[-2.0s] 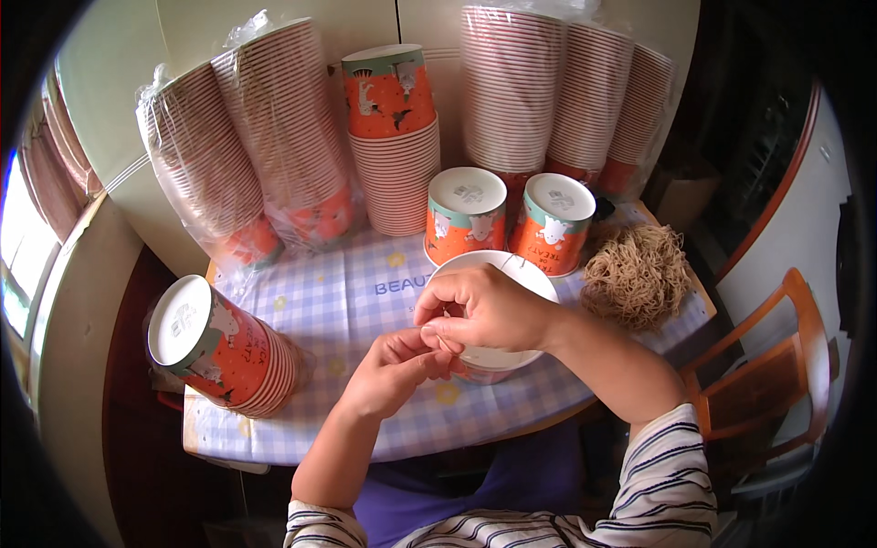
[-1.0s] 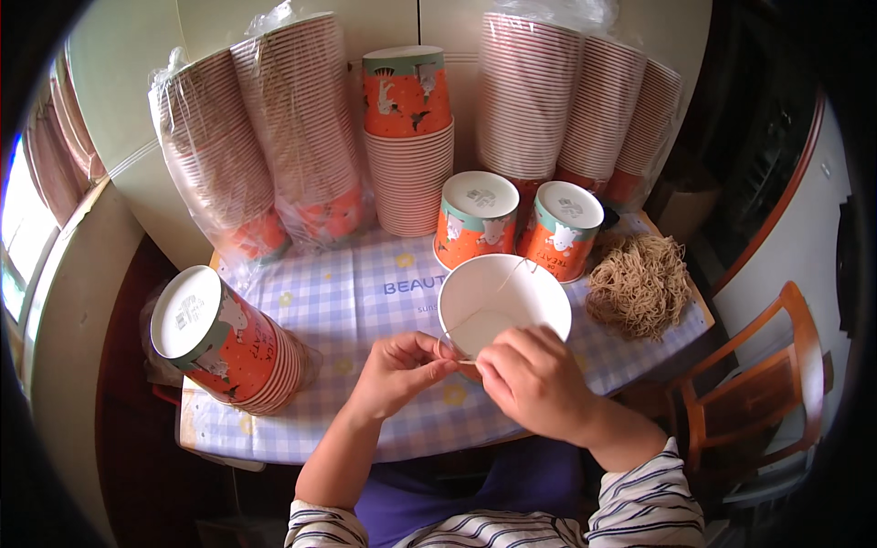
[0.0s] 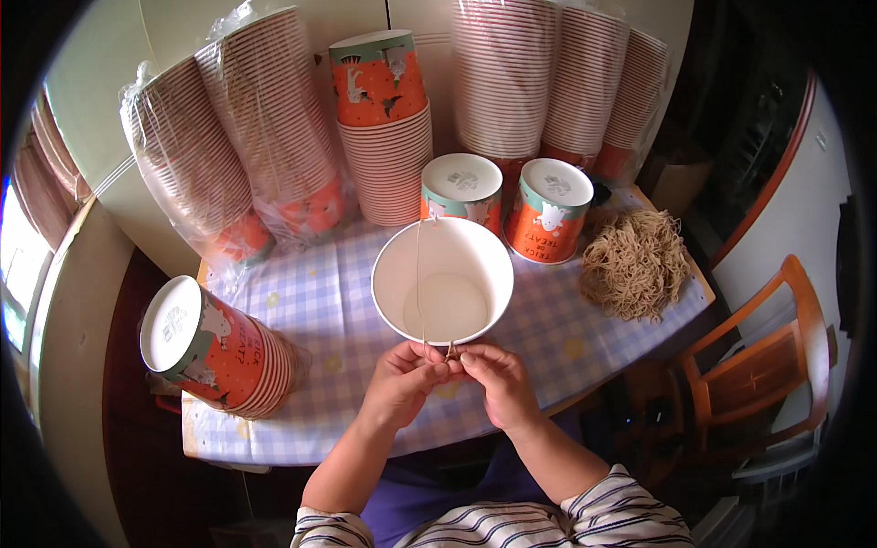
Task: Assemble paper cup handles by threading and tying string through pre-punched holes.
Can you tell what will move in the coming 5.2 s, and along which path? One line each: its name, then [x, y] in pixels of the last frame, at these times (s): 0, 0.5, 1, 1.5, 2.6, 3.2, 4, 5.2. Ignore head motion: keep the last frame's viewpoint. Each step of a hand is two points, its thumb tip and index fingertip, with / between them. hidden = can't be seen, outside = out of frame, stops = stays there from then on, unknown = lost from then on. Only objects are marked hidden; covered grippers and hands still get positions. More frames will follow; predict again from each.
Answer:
left hand: [437, 363]/[435, 356] [447, 365]/[439, 358] [443, 366]/[443, 351] [435, 364]/[437, 357] [445, 360]/[443, 345] [433, 359]/[435, 356] [430, 356]/[435, 357] [421, 359]/[423, 376]
right hand: [464, 357]/[450, 351] [464, 349]/[451, 349] [461, 350]/[449, 351] [462, 346]/[449, 348] [457, 348]/[451, 345] [455, 345]/[453, 343] [459, 343]/[456, 342] [433, 362]/[432, 356]

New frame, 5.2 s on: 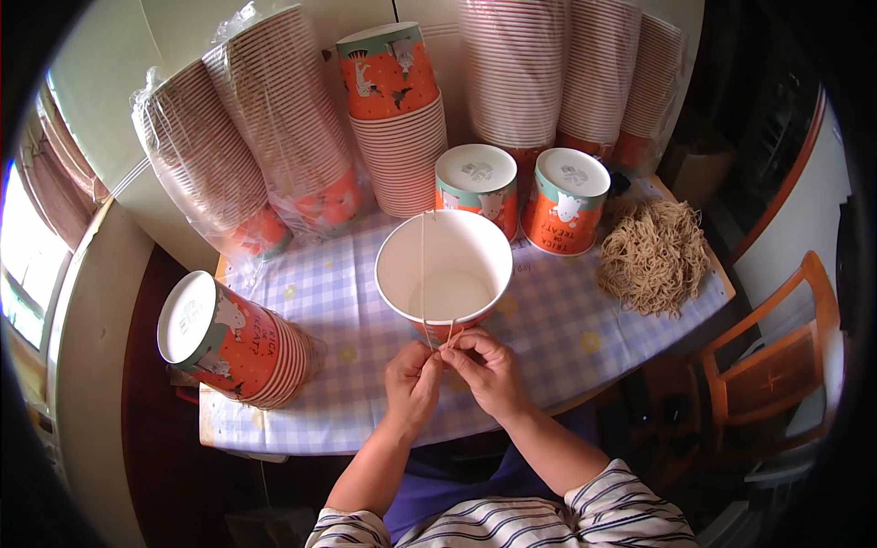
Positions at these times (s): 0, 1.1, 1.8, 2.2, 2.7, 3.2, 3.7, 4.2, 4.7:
orange printed paper bucket: [444, 273] [441, 273] [446, 273] [446, 274] [446, 272] [446, 271] [444, 267] [428, 286] [434, 246]
piece of tan twine: [423, 299] [405, 300] [405, 301] [405, 302] [409, 302] [412, 300] [409, 282] [388, 274] [415, 253]
left hand: [434, 351]/[436, 368] [456, 352]/[451, 335] [453, 355]/[455, 347] [454, 357]/[456, 349] [455, 359]/[458, 351] [457, 363]/[459, 354] [378, 274]/[358, 261] [363, 271]/[359, 250] [413, 322]/[412, 312]
right hand: [445, 354]/[444, 349] [464, 331]/[457, 330] [459, 337]/[458, 334] [461, 336]/[461, 334] [461, 320]/[458, 326] [464, 320]/[460, 327] [516, 250]/[510, 255] [498, 265]/[481, 277] [500, 264]/[498, 259]

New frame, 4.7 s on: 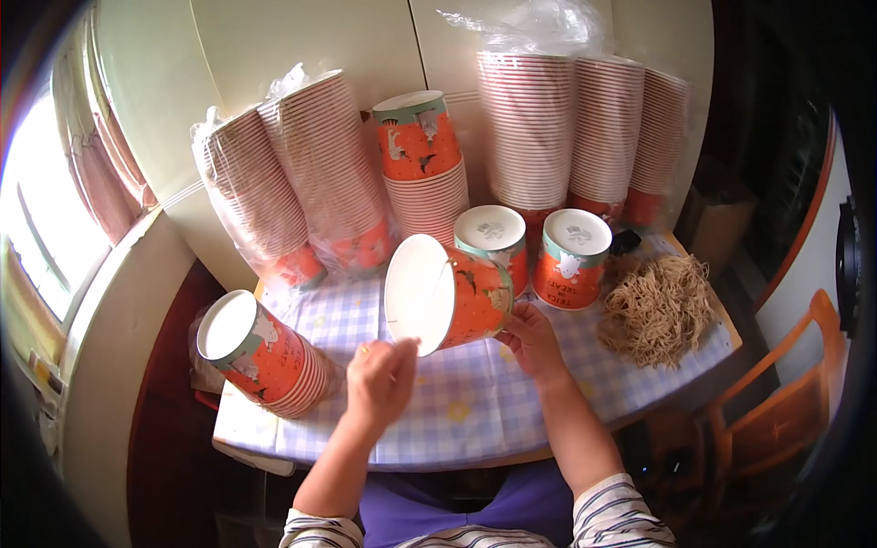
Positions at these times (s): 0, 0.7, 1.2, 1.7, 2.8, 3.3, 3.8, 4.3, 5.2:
orange printed paper bucket: [447, 295] [443, 294] [418, 305] [412, 322] [411, 320] [411, 320] [411, 320] [412, 320] [450, 324]
piece of tan twine: [428, 299] [419, 288] [421, 313] [451, 347] [449, 340] [450, 338] [450, 338] [447, 347] [404, 345]
left hand: [417, 354]/[417, 346] [428, 286]/[417, 293] [433, 319]/[418, 318] [451, 358]/[450, 343] [445, 351]/[447, 332] [447, 353]/[449, 331] [446, 353]/[450, 327] [440, 356]/[437, 328] [409, 340]/[406, 335]
right hand: [504, 314]/[503, 309] [486, 326]/[495, 318] [490, 329]/[507, 303] [451, 360]/[459, 347] [450, 354]/[442, 354] [448, 358]/[446, 360] [448, 357]/[445, 362] [452, 353]/[451, 355] [440, 362]/[440, 354]

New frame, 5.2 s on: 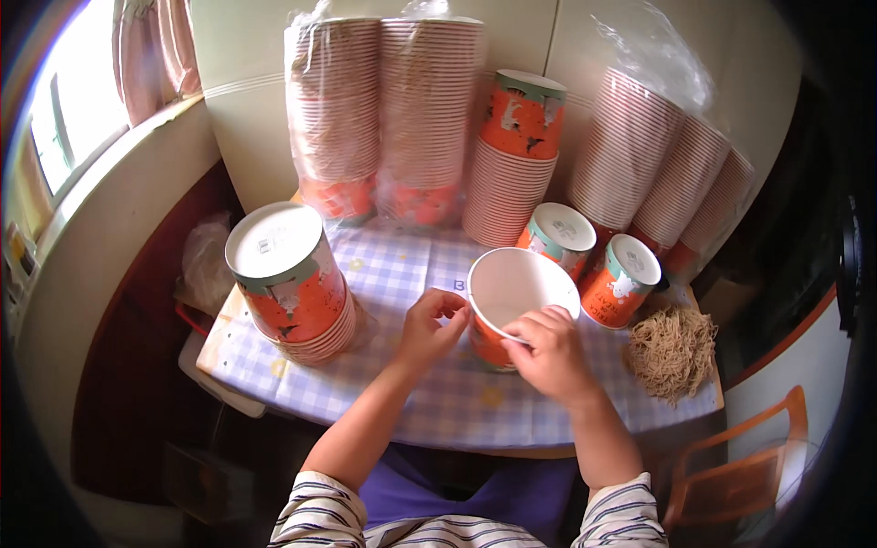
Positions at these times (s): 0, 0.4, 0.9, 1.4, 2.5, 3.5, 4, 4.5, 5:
orange printed paper bucket: [518, 307] [529, 300] [527, 293] [529, 292] [525, 301] [515, 286] [506, 278] [430, 181] [283, 239]
piece of tan twine: [470, 315] [486, 328] [488, 323] hidden [488, 329] hidden hidden [363, 186] [284, 290]
left hand: [466, 310]/[463, 305] [492, 332]/[486, 327] [496, 337]/[490, 330] [495, 337]/[487, 329] [478, 338]/[469, 312] [494, 324]/[489, 316] [479, 318]/[476, 309] [459, 305]/[458, 304] [469, 310]/[467, 309]
right hand: [508, 342]/[513, 335] [529, 342]/[531, 331] [497, 321]/[506, 321] [498, 319]/[506, 324] [571, 333]/[591, 310] [546, 338]/[539, 323] [535, 334]/[537, 330] [517, 245]/[518, 231] [356, 202]/[356, 199]

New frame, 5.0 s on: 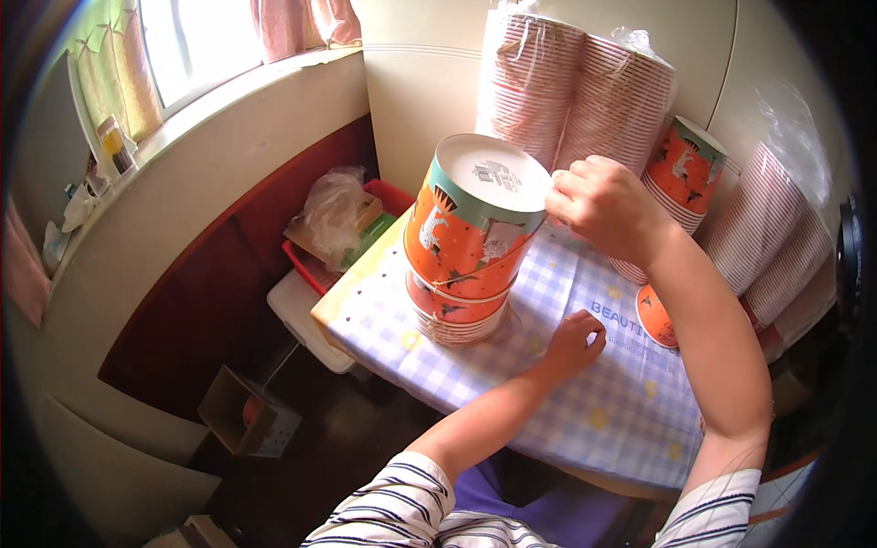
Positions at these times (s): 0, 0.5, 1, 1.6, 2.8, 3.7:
orange printed paper bucket: [474, 219] [464, 240] stops
orange printed paper bucket: [658, 312] [658, 312] [658, 312] [658, 312] [658, 312] [684, 305]
piece of tan twine: [473, 271] [449, 310] [451, 316] [451, 316] hidden hidden
left hand: [601, 333]/[599, 331] [605, 336]/[602, 335] [603, 338]/[602, 337] [602, 339]/[603, 334] [625, 336]/[621, 337] [614, 318]/[618, 310]
right hand: [566, 209]/[570, 207] [539, 219]/[543, 223] [537, 231]/[540, 232] [543, 241]/[537, 233] [681, 347]/[698, 336] [720, 342]/[716, 332]

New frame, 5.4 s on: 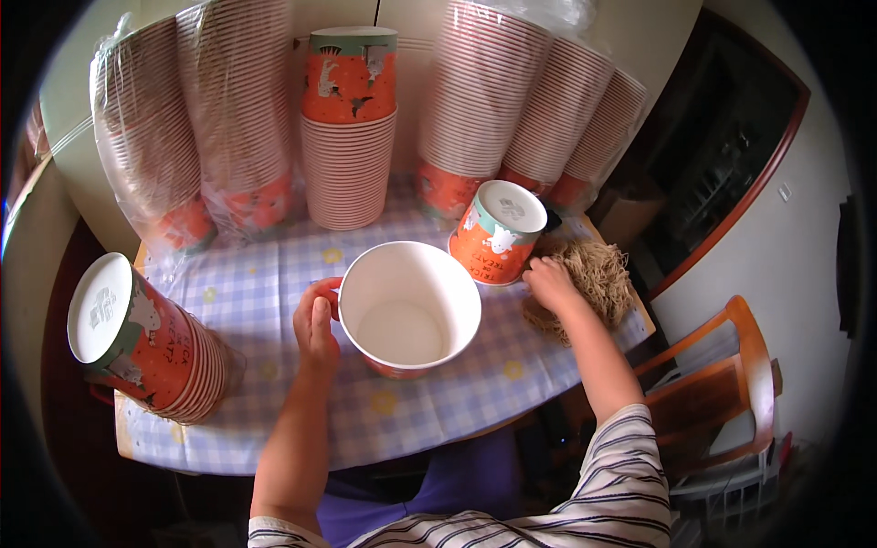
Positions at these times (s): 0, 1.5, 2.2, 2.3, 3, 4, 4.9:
piece of tan twine: hidden [429, 258] [406, 263] [407, 262] [410, 263] [419, 280] [432, 304]
left hand: [319, 295]/[338, 281] [331, 289]/[336, 280] [405, 262]/[409, 273] [404, 262]/[408, 274] [398, 262]/[408, 270] [407, 290]/[408, 283] [418, 315]/[423, 302]
right hand: [533, 283]/[532, 284] [422, 239]/[428, 234] [423, 265]/[420, 254] [422, 266]/[419, 255] [425, 271]/[422, 259] [430, 280]/[439, 270] [441, 313]/[446, 296]

